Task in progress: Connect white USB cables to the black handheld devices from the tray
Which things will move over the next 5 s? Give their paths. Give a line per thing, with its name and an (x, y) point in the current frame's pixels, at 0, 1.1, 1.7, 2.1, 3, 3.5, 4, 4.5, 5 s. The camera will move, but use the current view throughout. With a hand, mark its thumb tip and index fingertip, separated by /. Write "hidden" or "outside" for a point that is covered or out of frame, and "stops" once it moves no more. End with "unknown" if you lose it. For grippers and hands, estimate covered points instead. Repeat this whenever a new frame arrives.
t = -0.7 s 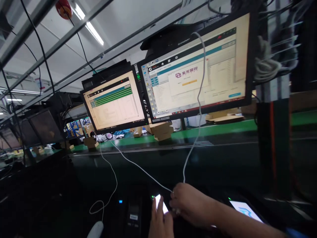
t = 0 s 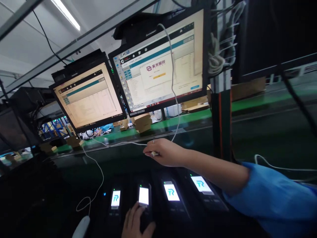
white USB cable: (124, 143) (122, 144) (121, 149) (115, 161) (119, 157) (117, 156) (117, 157) (116, 161) (114, 160)
white USB cable: (174, 93) (179, 84) (178, 96) (168, 105) (175, 110) (174, 109) (170, 104) (170, 98) (168, 100)
black tray of lit devices: (158, 202) (146, 151) (174, 148) stops
black handheld device: hidden (126, 200) (126, 200) (126, 200) (126, 200) (126, 200) (126, 200) (126, 198) (112, 198)
barcode scanner with blue light: (103, 201) (103, 201) (103, 201) (103, 201) (108, 193) (112, 194) (98, 200) (103, 198) (103, 198)
left hand: (149, 224)/(145, 208) (148, 155)/(146, 154) (123, 197)/(123, 188) (115, 201)/(112, 191) (112, 184)/(113, 196) (117, 186)/(120, 198) (107, 197)/(106, 203) (129, 204)/(118, 194) (108, 188)/(120, 191)
right hand: (152, 154)/(146, 158) (161, 152)/(153, 152) (166, 161)/(151, 162) (147, 181)/(136, 180) (150, 180)/(141, 179) (149, 182)/(142, 182) (150, 184)/(141, 184) (140, 186)/(133, 188) (133, 184)/(124, 186)

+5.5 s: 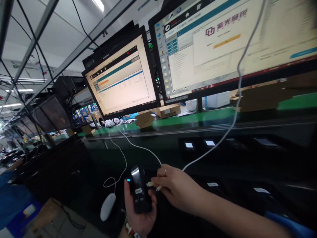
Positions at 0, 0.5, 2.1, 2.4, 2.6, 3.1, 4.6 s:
white USB cable: (139, 147) (138, 145) (147, 144) stops
white USB cable: (240, 79) (244, 79) outside outside (302, 72) (241, 71) (286, 72)
black handheld device: (139, 190) (140, 189) (145, 176) stops
left hand: (128, 179)/(147, 182) (131, 181)/(145, 182) (146, 173)/(138, 167) (233, 204)/(225, 196) (266, 198)/(267, 198) unknown
right hand: (160, 183)/(152, 187) (160, 188)/(156, 195) outside outside outside outside (306, 205)/(292, 199)

